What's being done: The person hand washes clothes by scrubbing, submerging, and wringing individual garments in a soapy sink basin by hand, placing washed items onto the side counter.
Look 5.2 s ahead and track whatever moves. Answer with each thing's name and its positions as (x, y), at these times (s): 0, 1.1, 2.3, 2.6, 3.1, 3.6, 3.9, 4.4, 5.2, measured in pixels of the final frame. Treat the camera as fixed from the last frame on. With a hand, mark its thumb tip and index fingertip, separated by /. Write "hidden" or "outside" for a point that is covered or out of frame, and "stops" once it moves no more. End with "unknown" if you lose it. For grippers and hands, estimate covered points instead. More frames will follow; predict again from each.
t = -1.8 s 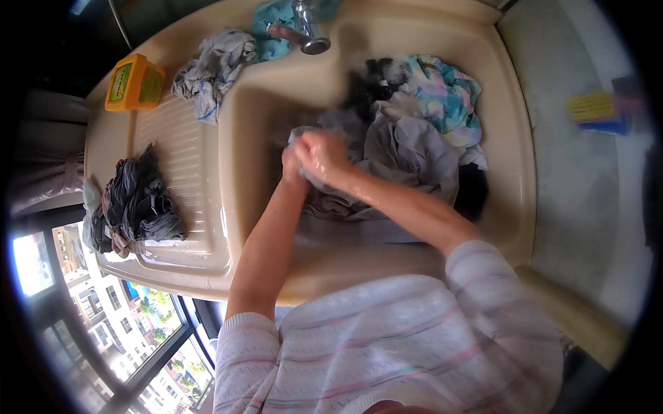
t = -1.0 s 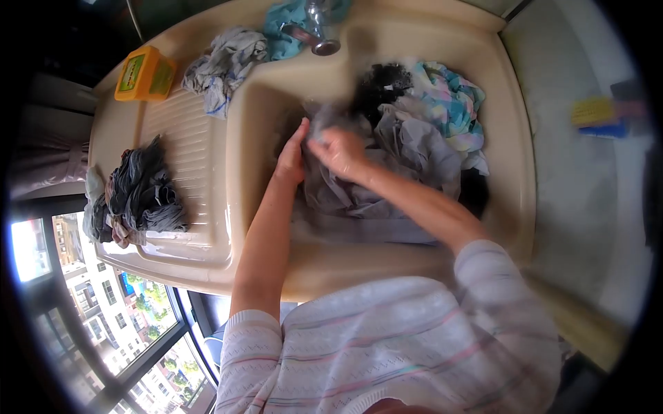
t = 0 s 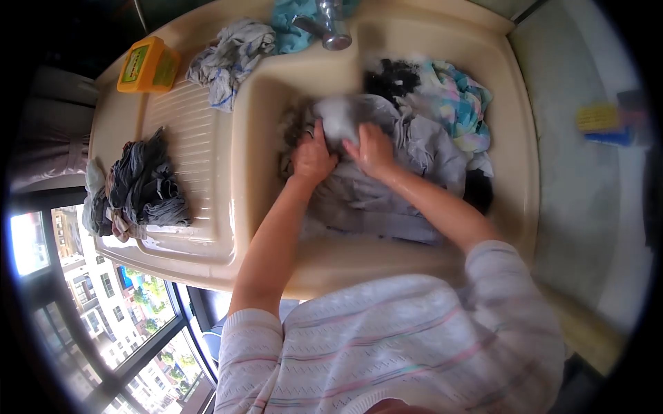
gray garment: (375, 174) (366, 173) (355, 172) (372, 164) (357, 176) (351, 170) (366, 160) (353, 175) (367, 159)
left hand: (333, 156)/(315, 127) (303, 132)/(300, 117) (317, 136)/(325, 133) (305, 133)/(310, 143) (326, 159)/(313, 139) (319, 132)/(326, 131) (315, 125)/(321, 130) (324, 136)/(312, 134) (305, 131)/(315, 128)
right hand: (348, 142)/(359, 128) (355, 100)/(361, 104) (327, 114)/(332, 120) (310, 135)/(315, 139) (358, 146)/(354, 139) (330, 109)/(336, 111) (310, 137)/(323, 135) (352, 142)/(351, 136) (305, 145)/(316, 147)

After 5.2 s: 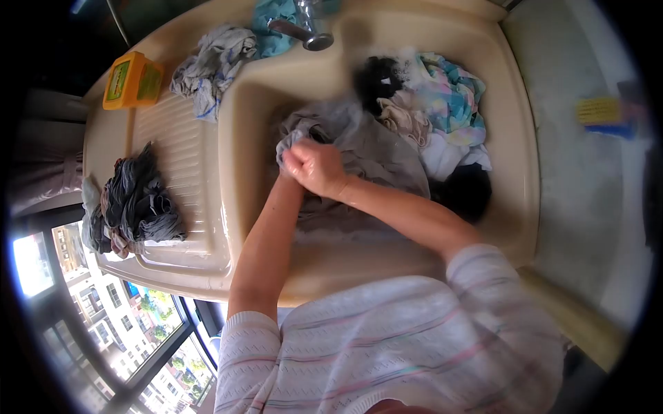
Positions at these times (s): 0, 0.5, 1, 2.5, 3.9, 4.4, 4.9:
gray garment: (357, 160) (348, 177) (346, 173) (338, 128) (379, 107) (337, 129) (353, 148)
left hand: (294, 135)/(304, 131) (321, 147)/(297, 133) (297, 126)/(294, 121) (317, 169)/(312, 160) unknown
right hand: (292, 151)/(304, 153) (358, 149)/(360, 135) (337, 110)/(351, 108) (391, 144)/(381, 132) unknown

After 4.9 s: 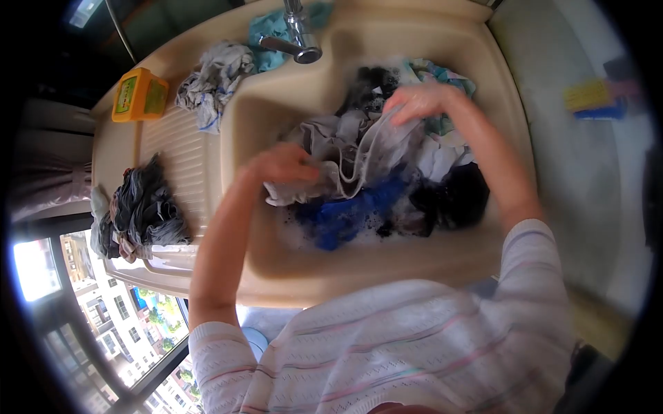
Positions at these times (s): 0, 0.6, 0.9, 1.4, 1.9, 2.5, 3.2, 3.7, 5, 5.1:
gray garment: (347, 153) (334, 153) (316, 162) (319, 153) (322, 149) (322, 84) (228, 130) (342, 98) (363, 127) (363, 132)
left hand: (313, 169)/(301, 170) (342, 155)/(349, 163) (352, 191)/(350, 178) (333, 161)/(337, 157) (328, 158)/(317, 142) (315, 172)/(276, 124) (320, 177)/(268, 116) (255, 115)/(250, 81) (375, 170)/(369, 154) (381, 171)/(377, 154)
right hand: (397, 122)/(388, 114) (355, 203)/(343, 175) (372, 163)/(347, 162) (335, 182)/(337, 130) (351, 166)/(345, 135) unknown

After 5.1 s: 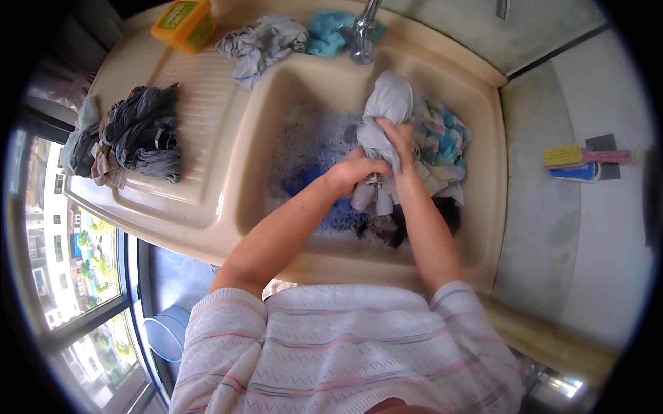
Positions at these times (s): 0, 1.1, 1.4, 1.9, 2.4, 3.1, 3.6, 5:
gray garment: (383, 135) (371, 161) (378, 153) (395, 149) (369, 145) (385, 114) (378, 152) (67, 106)
left hand: (394, 168)/(388, 157) (381, 192)/(370, 186) (382, 170)/(381, 159) (383, 154)/(393, 161) (370, 164)/(353, 147) (331, 104)/(368, 109) (409, 192)/(411, 174) (58, 107)/(59, 105)
right hand: (377, 120)/(378, 125) (374, 118)/(383, 119) (391, 104)/(392, 98) (422, 80)/(406, 69) (365, 109)/(371, 94) (413, 105)/(436, 81) (379, 151)/(372, 153) (351, 155)/(343, 146)

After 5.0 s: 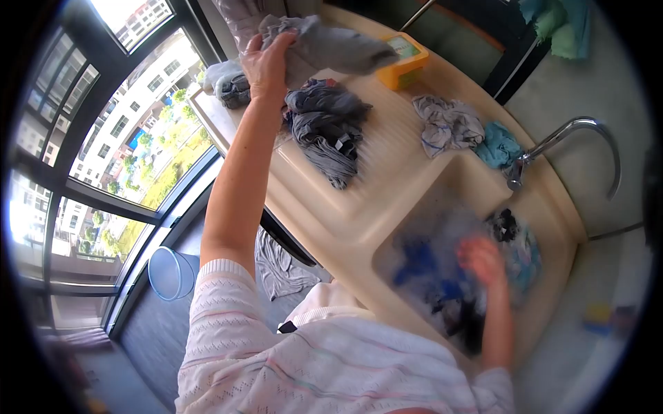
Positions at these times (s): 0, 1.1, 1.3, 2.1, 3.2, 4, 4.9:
gray garment: (321, 50) (276, 60) stops
teal and pastel patterned garment: (521, 257) (521, 257) (521, 257) (524, 268) (497, 268) (472, 246) (459, 241)
small beige garment: hidden (501, 258) (496, 261) (532, 261) stops
left hand: (292, 34)/(283, 31) (278, 101)/(303, 73) (280, 101)/(305, 71) (458, 265)/(470, 250) (487, 210)/(496, 209) (443, 241)/(458, 239) (452, 216)/(456, 224)
right hand: (474, 253)/(472, 243) (483, 271)/(483, 265) (466, 268)/(473, 259) (507, 269)/(516, 266) (510, 277)/(512, 267) (488, 239)/(493, 231) (449, 220)/(451, 224)

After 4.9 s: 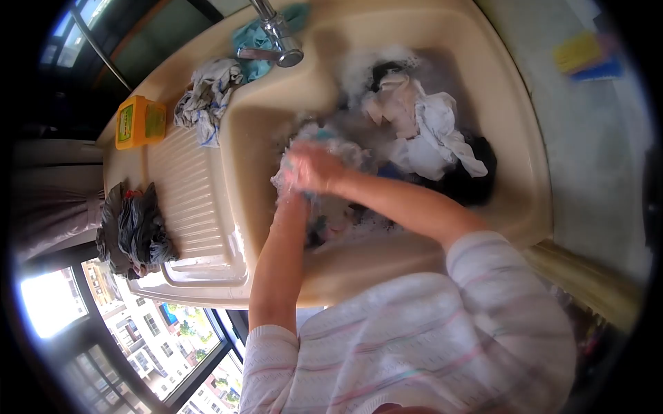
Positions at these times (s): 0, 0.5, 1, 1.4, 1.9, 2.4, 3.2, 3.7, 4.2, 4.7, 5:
teal and pastel patterned garment: (321, 160) (338, 167) (334, 171) (333, 174) (338, 150) (325, 157) (363, 126) (346, 144) (327, 167) (345, 138) (332, 150)
left hand: (297, 146)/(312, 142) (303, 130)/(309, 132) (311, 145)/(314, 138) (305, 141)/(315, 136) (297, 146)/(284, 139) (325, 160)/(324, 148) (277, 118)/(286, 106) (274, 130)/(283, 125) (298, 127)/(314, 120) (264, 153)/(276, 147) (285, 143)/(301, 137)
right hand: (289, 160)/(299, 157) (334, 120)/(343, 122) (344, 133)/(351, 130) (313, 136)/(318, 136) (357, 101)/(366, 97) (309, 167)/(316, 163) (465, 36)/(458, 39) (416, 147)/(411, 131) (337, 157)/(331, 139) (444, 81)/(436, 76) (355, 148)/(351, 144)

